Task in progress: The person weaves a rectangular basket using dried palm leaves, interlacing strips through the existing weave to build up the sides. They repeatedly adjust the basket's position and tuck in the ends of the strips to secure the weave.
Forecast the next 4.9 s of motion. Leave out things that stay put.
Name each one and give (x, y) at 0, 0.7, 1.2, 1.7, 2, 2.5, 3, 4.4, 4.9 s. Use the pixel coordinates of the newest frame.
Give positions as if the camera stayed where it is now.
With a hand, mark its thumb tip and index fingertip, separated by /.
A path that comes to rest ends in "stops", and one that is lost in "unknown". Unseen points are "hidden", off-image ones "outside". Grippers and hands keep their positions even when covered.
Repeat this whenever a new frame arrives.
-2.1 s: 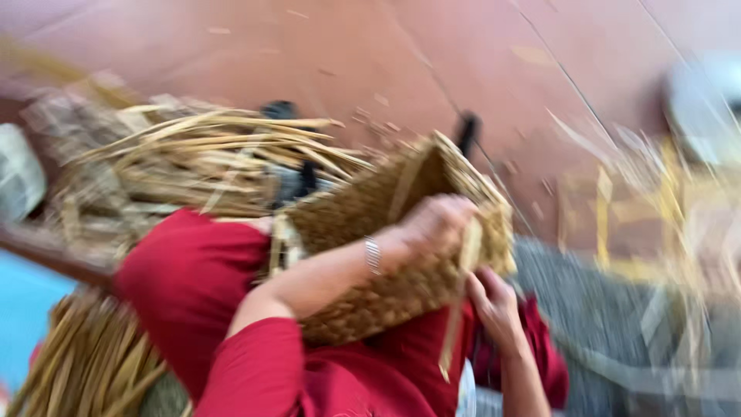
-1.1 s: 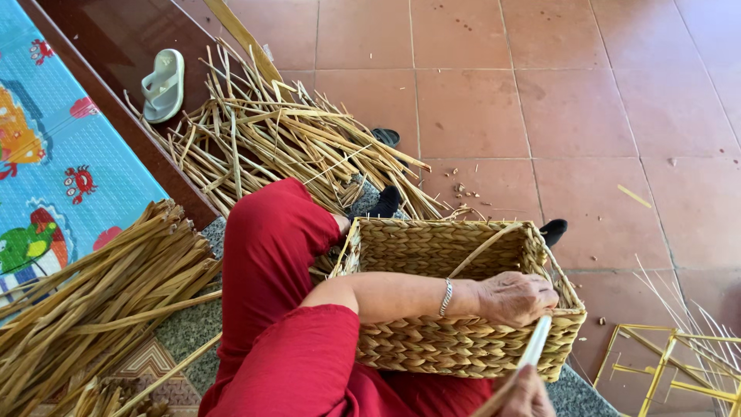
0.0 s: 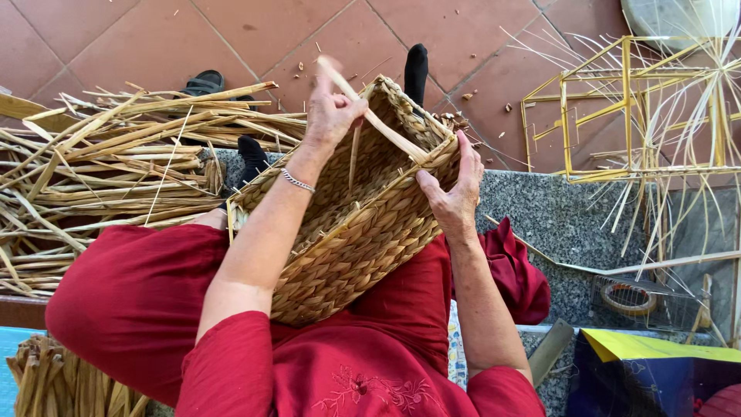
rectangular woven basket: (347, 203) (348, 199) (351, 201) (354, 205) (362, 202) (368, 200) (363, 197) (356, 198) (356, 198)
flat dried palm strip: (370, 116) (393, 108) (415, 106) (417, 132) (422, 216) (427, 229) (426, 233) (365, 129) (374, 135)
left hand: (363, 104)/(342, 63) (395, 133)/(401, 139) (417, 163)/(417, 150) (420, 160)/(420, 156) (416, 173)/(423, 160) (428, 183)/(441, 161) (422, 168)/(421, 167) (367, 119)/(345, 100) (360, 127)/(361, 128)
right hand: (421, 175)/(461, 132) (421, 174)/(471, 131) (419, 177)/(433, 167) (422, 208)/(428, 209) (427, 281)/(425, 275) (434, 306)/(425, 292) (423, 226)/(425, 223) (420, 168)/(458, 127) (419, 183)/(461, 131)

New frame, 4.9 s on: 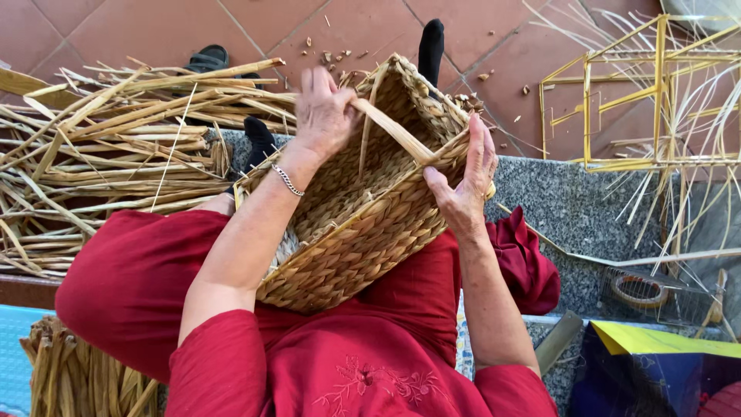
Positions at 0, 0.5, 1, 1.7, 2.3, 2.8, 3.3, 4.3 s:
rectangular woven basket: (362, 188) (363, 185) (365, 187) (365, 186) (370, 187) (376, 183) stops
flat dried palm strip: (382, 120) (391, 120) (407, 125) (414, 172) (423, 225) (414, 233) (413, 235) (383, 129)
left hand: (367, 112)/(368, 112) (407, 157)/(412, 146) (417, 168)/(424, 151) (418, 164)/(424, 159) (419, 177)/(420, 163) (422, 176)/(415, 172) (425, 173)/(419, 167) (374, 115)/(346, 71)
right hand: (430, 173)/(477, 118) (432, 170)/(477, 125) (429, 177)/(470, 128) (416, 215)/(421, 214) (420, 288)/(436, 279) (409, 220)/(408, 227) (409, 231)/(405, 239) (426, 188)/(426, 168)

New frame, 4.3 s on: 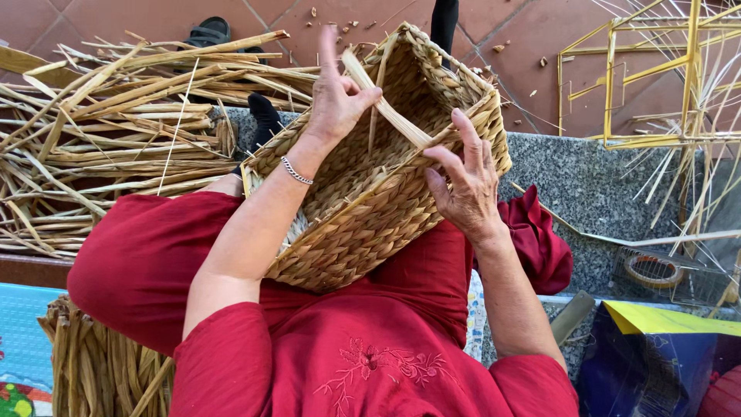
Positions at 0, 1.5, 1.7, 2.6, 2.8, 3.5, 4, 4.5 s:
flat dried palm strip: (384, 108) (393, 113) (396, 114) (429, 204) (423, 211) (410, 213) (380, 160) (373, 107)
left hand: (375, 92)/(344, 44) (406, 150)/(412, 140) (409, 147)/(412, 147) (422, 164)/(429, 132) (415, 160)/(421, 131) (401, 178)/(417, 148) (404, 153)/(407, 144) (378, 109)/(334, 65)
right hand: (430, 170)/(430, 149) (415, 175)/(428, 162) (415, 166)/(425, 164) (443, 205)/(436, 202) (418, 214)/(420, 217) (413, 224)/(416, 241) (431, 149)/(439, 125) (417, 169)/(441, 117)

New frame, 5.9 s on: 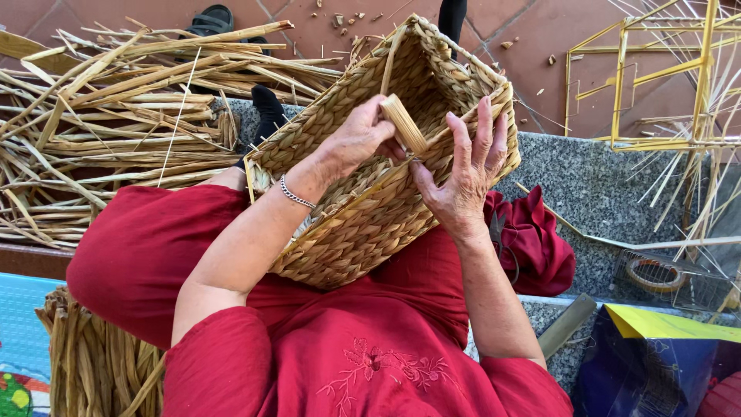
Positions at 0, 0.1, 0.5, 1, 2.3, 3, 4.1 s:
flat dried palm strip: (397, 115) (399, 117) (403, 122) (408, 132) (418, 186) (380, 174) (392, 132)
left hand: (396, 129)/(403, 118) (403, 136)/(406, 125) (411, 148)/(412, 138) (412, 168)/(416, 143) (412, 164)/(411, 145) (401, 166)/(403, 146) (384, 134)/(393, 124)
right hand: (418, 163)/(451, 117) (418, 164)/(455, 116) (414, 168)/(428, 160) (418, 170)/(429, 166) (412, 201)/(422, 214) (413, 200)/(412, 203) (420, 184)/(408, 163)

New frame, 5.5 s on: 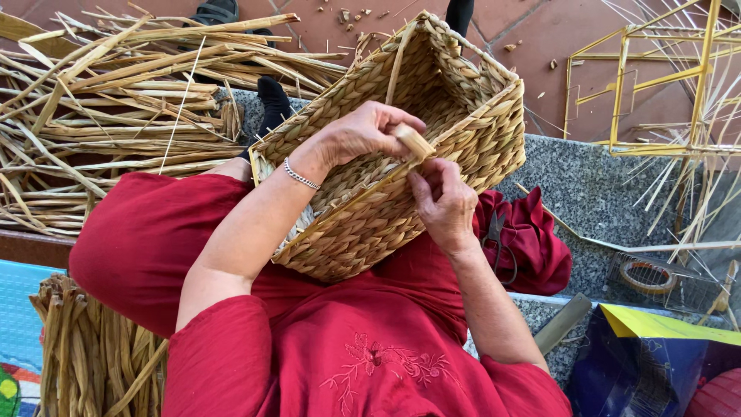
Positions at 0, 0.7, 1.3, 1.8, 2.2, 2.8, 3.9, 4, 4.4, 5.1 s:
flat dried palm strip: (409, 139) (417, 191) (414, 203) (411, 189) (420, 190) (391, 129) (406, 151) (407, 153) (410, 153) (410, 192)
left hand: (408, 156)/(423, 133) (406, 171)/(421, 147) (416, 170)/(409, 166) (411, 165)/(415, 148) (406, 196)/(425, 154) (402, 138)/(382, 81) (401, 163)/(404, 146) (406, 165)/(405, 150) (402, 163)/(411, 142) (404, 181)/(410, 151)
right hand: (411, 173)/(424, 168) (419, 221)/(420, 225) (419, 216)/(414, 211) (402, 202)/(409, 217) (416, 209)/(427, 223) (425, 157)/(432, 128) (407, 186)/(414, 176) (406, 182)/(417, 176) (412, 174)/(419, 175) (420, 213)/(423, 209)

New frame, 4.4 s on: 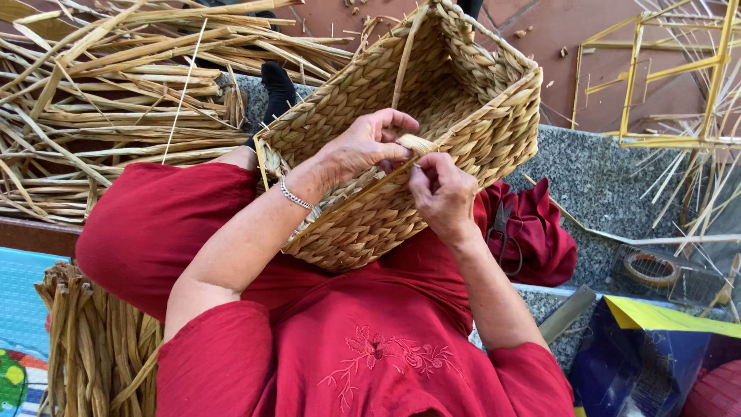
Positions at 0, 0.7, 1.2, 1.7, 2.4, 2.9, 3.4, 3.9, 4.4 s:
flat dried palm strip: (415, 145) (414, 185) (413, 176) (411, 176) (397, 150) (393, 154) (402, 149) (402, 157) (401, 171)
left hand: (406, 155)/(415, 133) (407, 173)/(414, 142) (394, 177)/(408, 147) (395, 174)/(407, 144) (394, 142)/(396, 130) (385, 160)/(401, 148) (401, 152)/(402, 150) (391, 163)/(395, 165) (401, 171)/(400, 153)
right hand: (416, 167)/(423, 167) (423, 206)/(427, 202) (417, 188)/(414, 202) (401, 188)/(409, 205) (421, 154)/(427, 128) (415, 184)/(398, 166) (417, 183)/(403, 167) (394, 186)/(414, 172) (402, 177)/(414, 179)

